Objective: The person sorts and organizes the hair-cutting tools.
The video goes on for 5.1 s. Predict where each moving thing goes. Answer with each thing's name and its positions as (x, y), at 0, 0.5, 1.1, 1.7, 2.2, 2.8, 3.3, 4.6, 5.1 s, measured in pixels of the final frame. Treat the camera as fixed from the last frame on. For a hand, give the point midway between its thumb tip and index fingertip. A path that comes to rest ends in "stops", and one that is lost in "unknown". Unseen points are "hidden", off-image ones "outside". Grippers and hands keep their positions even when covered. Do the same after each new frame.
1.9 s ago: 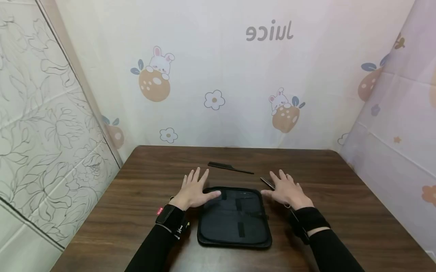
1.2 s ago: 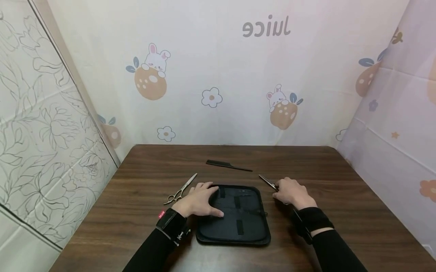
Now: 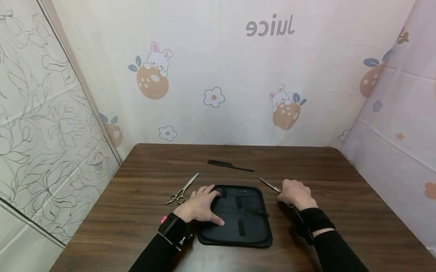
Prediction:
silver thinning scissors: (277, 190) (274, 191) (268, 191) (262, 191) (254, 188) (250, 185) (249, 185) (235, 184) (233, 184)
left hand: (229, 209) (228, 208) (229, 209) (232, 212) (230, 210) (228, 207) (229, 206) (239, 187) (238, 185)
right hand: (292, 199) (287, 198) (280, 197) (273, 195) (266, 194) (263, 192) (260, 192) (249, 192) (244, 192)

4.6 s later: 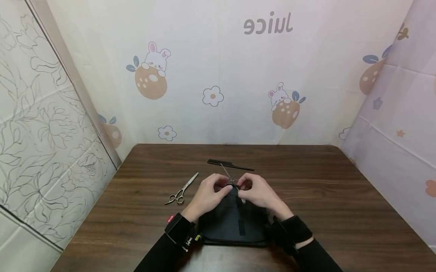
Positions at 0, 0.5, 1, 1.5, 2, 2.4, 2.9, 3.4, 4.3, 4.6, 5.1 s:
silver thinning scissors: (232, 181) (230, 181) (229, 181) (229, 180) (228, 181) (227, 180) (226, 179) (222, 178) (218, 178) (217, 178) (213, 179)
left hand: (236, 184) (235, 183) (235, 182) (235, 181) (235, 181) (234, 181) (232, 181) (229, 180) (224, 180) (224, 180) (219, 183)
right hand: (246, 189) (242, 189) (240, 190) (239, 190) (238, 190) (242, 191) (251, 196) (255, 208) (255, 217) stops

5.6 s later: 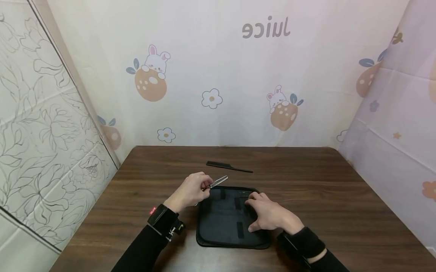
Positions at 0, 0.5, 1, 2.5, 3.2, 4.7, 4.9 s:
silver thinning scissors: (211, 186) (207, 188) (204, 189) (203, 192) (206, 193) (209, 194) (209, 194)
left hand: (217, 188) (212, 191) (210, 191) (208, 193) (211, 195) stops

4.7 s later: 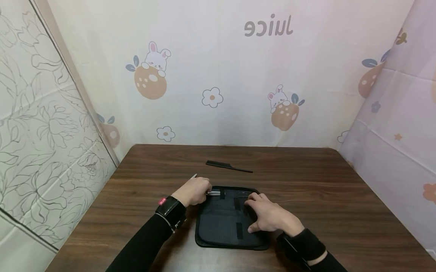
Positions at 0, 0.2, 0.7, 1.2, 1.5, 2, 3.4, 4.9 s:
silver thinning scissors: (208, 193) (208, 193) (211, 193) (212, 192) (213, 193) (216, 193) stops
left hand: (213, 195) (213, 195) (216, 195) (216, 194) (217, 194) (219, 194) (223, 194) (217, 194)

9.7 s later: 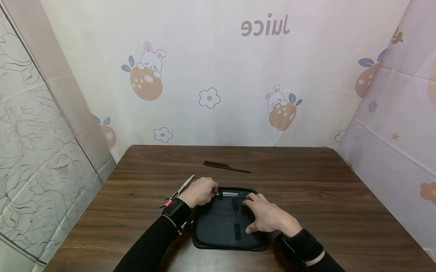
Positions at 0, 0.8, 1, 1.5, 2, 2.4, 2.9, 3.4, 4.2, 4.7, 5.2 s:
left hand: (221, 195) (214, 196) (213, 196) (212, 196) (212, 195) (213, 196) (213, 196) (216, 196) (218, 197) stops

